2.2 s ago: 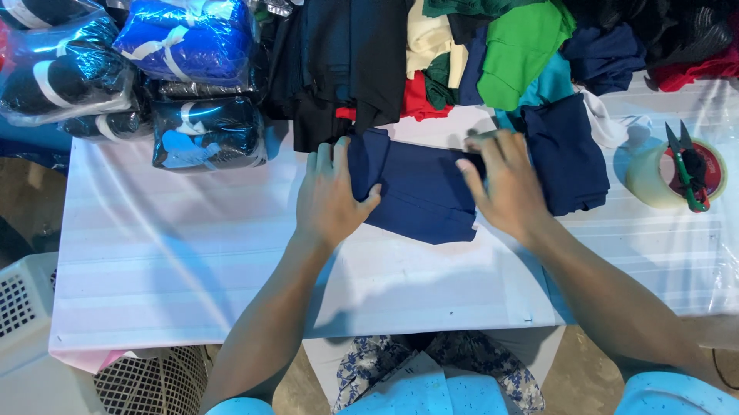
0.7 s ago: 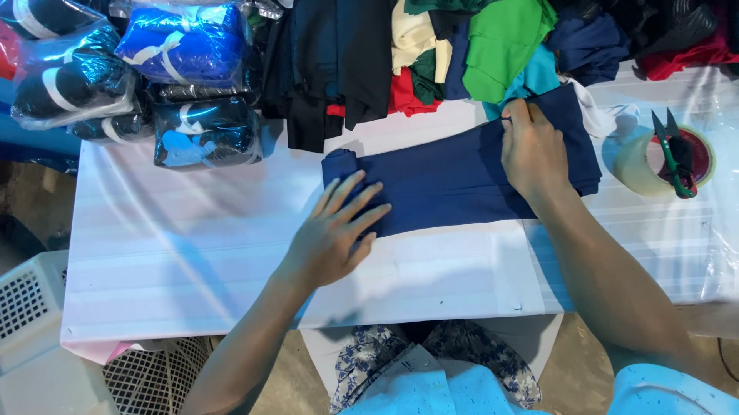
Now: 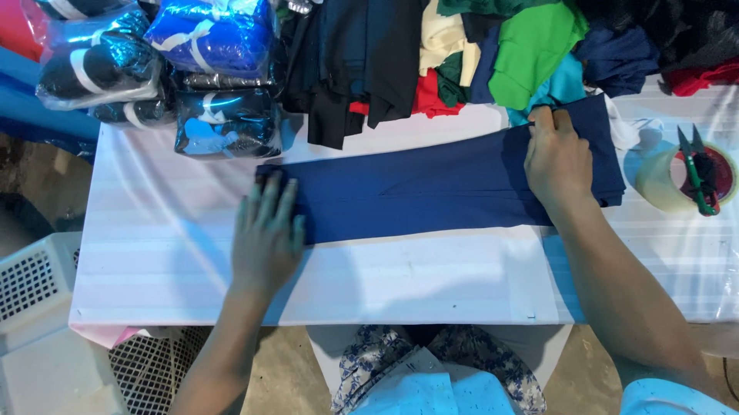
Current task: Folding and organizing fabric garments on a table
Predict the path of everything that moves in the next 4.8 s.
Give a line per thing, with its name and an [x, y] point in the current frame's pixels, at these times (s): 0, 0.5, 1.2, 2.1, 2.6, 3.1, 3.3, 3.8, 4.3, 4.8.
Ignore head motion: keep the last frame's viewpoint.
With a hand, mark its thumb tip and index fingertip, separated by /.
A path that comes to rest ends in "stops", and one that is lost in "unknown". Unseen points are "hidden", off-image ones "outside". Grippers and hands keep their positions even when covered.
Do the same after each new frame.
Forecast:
navy blue fabric garment: [410, 189] [392, 192] [397, 192] [395, 218] [393, 220] [394, 223] [396, 223] [393, 225] [394, 220] [397, 220]
left hand: [301, 219]/[295, 184] [290, 227]/[284, 188] [282, 236]/[275, 211] [269, 289]/[275, 275] [257, 283]/[258, 281] [354, 221]/[357, 202] [360, 216]/[360, 200] [342, 160]/[345, 151] [302, 304]/[298, 274] [263, 305]/[269, 282]
right hand: [536, 127]/[536, 121] [536, 129]/[537, 119] [517, 203]/[515, 181] [547, 269]/[541, 247] [541, 253]/[544, 234] [422, 232]/[422, 222] [417, 242]/[419, 231] [493, 278]/[489, 260] [533, 289]/[530, 273] [553, 281]/[543, 266]

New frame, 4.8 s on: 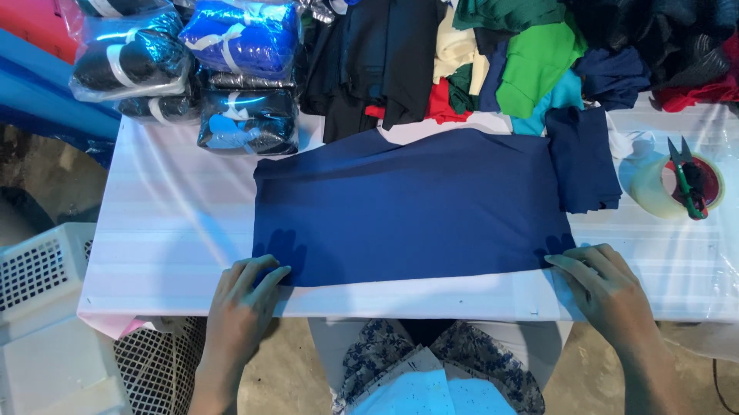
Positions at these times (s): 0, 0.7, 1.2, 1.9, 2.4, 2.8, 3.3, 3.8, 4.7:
navy blue fabric garment: [410, 210] [412, 231] [418, 232] [416, 227] [420, 228] [417, 231] [410, 230] [417, 225] [415, 222]
small folded navy cloth stack: [583, 159] [583, 159] [583, 159] [583, 159] [595, 144] [596, 125] stops
left hand: [277, 289]/[285, 265] [278, 315]/[277, 298] [325, 232]/[321, 192] [350, 152]/[339, 129] [347, 164]/[340, 152] [351, 166]/[350, 171] [362, 156]/[358, 155] [366, 140]/[363, 135] [356, 132]/[359, 129]
right hand: [557, 271]/[548, 256] [565, 313]/[555, 295] [519, 185]/[516, 167] [494, 168]/[493, 136] [508, 186]/[518, 139] [465, 172]/[458, 138] [447, 161]/[436, 139] [533, 124]/[525, 114] [543, 140]/[549, 134]

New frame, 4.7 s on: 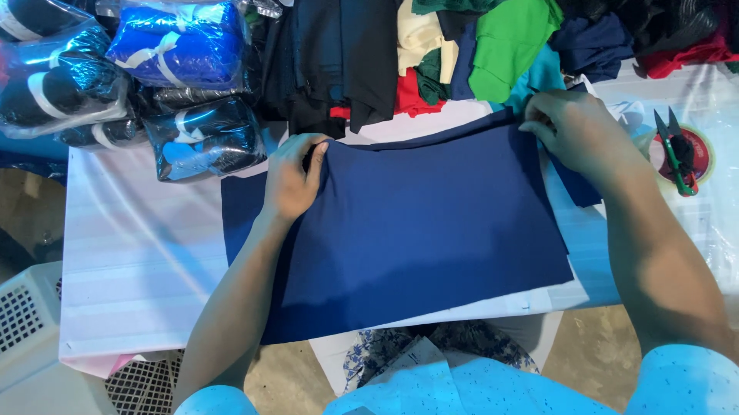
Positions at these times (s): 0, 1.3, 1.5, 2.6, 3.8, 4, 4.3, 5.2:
left hand: [324, 145]/[327, 139] [307, 134]/[317, 136] [311, 132]/[319, 135] [315, 278]/[280, 233] [277, 220]/[251, 193] [255, 186]/[244, 181] [237, 185]/[231, 186] [233, 198]/[234, 190]
right hand: [525, 129]/[531, 121] [518, 111]/[535, 100] [519, 116]/[538, 103] [494, 242]/[494, 190] [456, 179]/[470, 129] [380, 177]/[374, 149] [359, 151]/[360, 132] [355, 168]/[341, 159]

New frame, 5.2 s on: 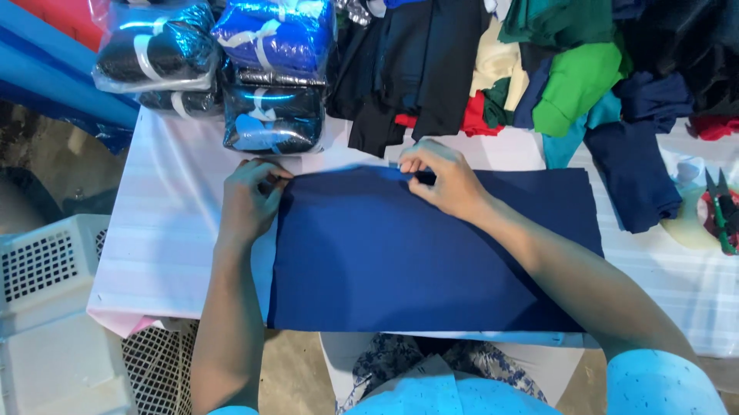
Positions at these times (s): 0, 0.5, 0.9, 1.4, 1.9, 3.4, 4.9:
navy blue fabric garment: [436, 250] [435, 251] [432, 253] [431, 254] [437, 254] [440, 250] [451, 258]
left hand: [286, 184]/[290, 177] [279, 184]/[288, 180] [283, 183]/[289, 183] [293, 181]/[288, 176] [292, 183]/[292, 176] [291, 180]/[300, 172] [290, 277]/[303, 272]
right hand: [409, 176]/[400, 164] [414, 187]/[402, 184] [419, 196]/[410, 193] [442, 176]/[435, 173] [502, 168]/[503, 161] [578, 174]/[571, 165] [621, 285]/[614, 272]

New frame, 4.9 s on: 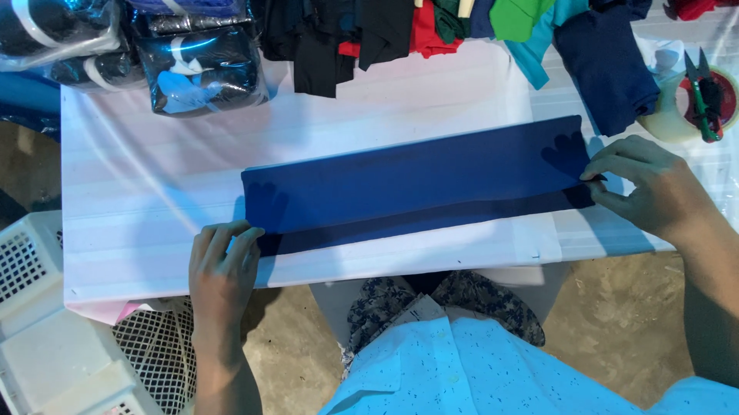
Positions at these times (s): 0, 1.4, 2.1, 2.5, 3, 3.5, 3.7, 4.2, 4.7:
left hand: [249, 236]/[260, 229] [261, 266]/[262, 255] [348, 222]/[337, 172] [350, 228]/[319, 167] [313, 220]/[268, 164] [316, 215]/[256, 151] [383, 220]/[365, 159] [363, 219]/[334, 156] [315, 210]/[275, 160]
right hand: [596, 189]/[588, 176] [589, 217]/[585, 203] [425, 229]/[414, 175] [434, 229]/[434, 152] [496, 207]/[532, 121] [499, 190]/[536, 108] [421, 214]/[420, 152] [432, 214]/[434, 147] [491, 201]/[521, 124]

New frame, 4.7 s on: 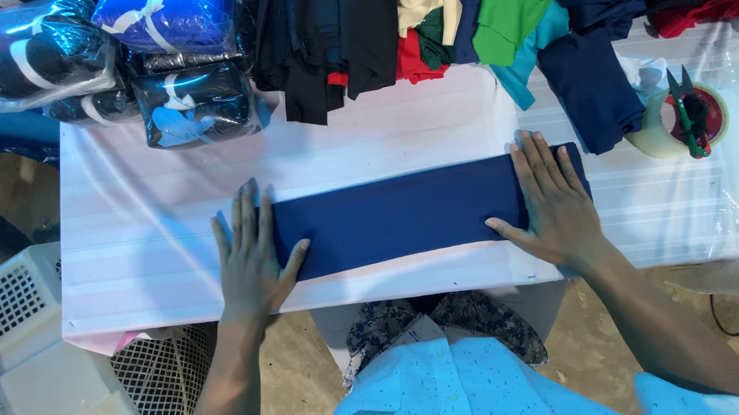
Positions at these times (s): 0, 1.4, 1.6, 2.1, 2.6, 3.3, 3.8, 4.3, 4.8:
left hand: [312, 239]/[272, 191] [259, 228]/[255, 210] [253, 225]/[255, 215] [235, 225]/[252, 207] [245, 225]/[246, 202] [287, 263]/[281, 238] [313, 279]/[306, 261] [306, 278]/[302, 267] [280, 230]/[290, 214]
right hand: [486, 224]/[511, 149] [359, 263]/[346, 249] [292, 313]/[271, 290] [239, 297]/[257, 276] [361, 218]/[351, 202] [546, 202]/[547, 184] [528, 248]/[519, 228] [530, 236]/[524, 226] [541, 191]/[533, 179]

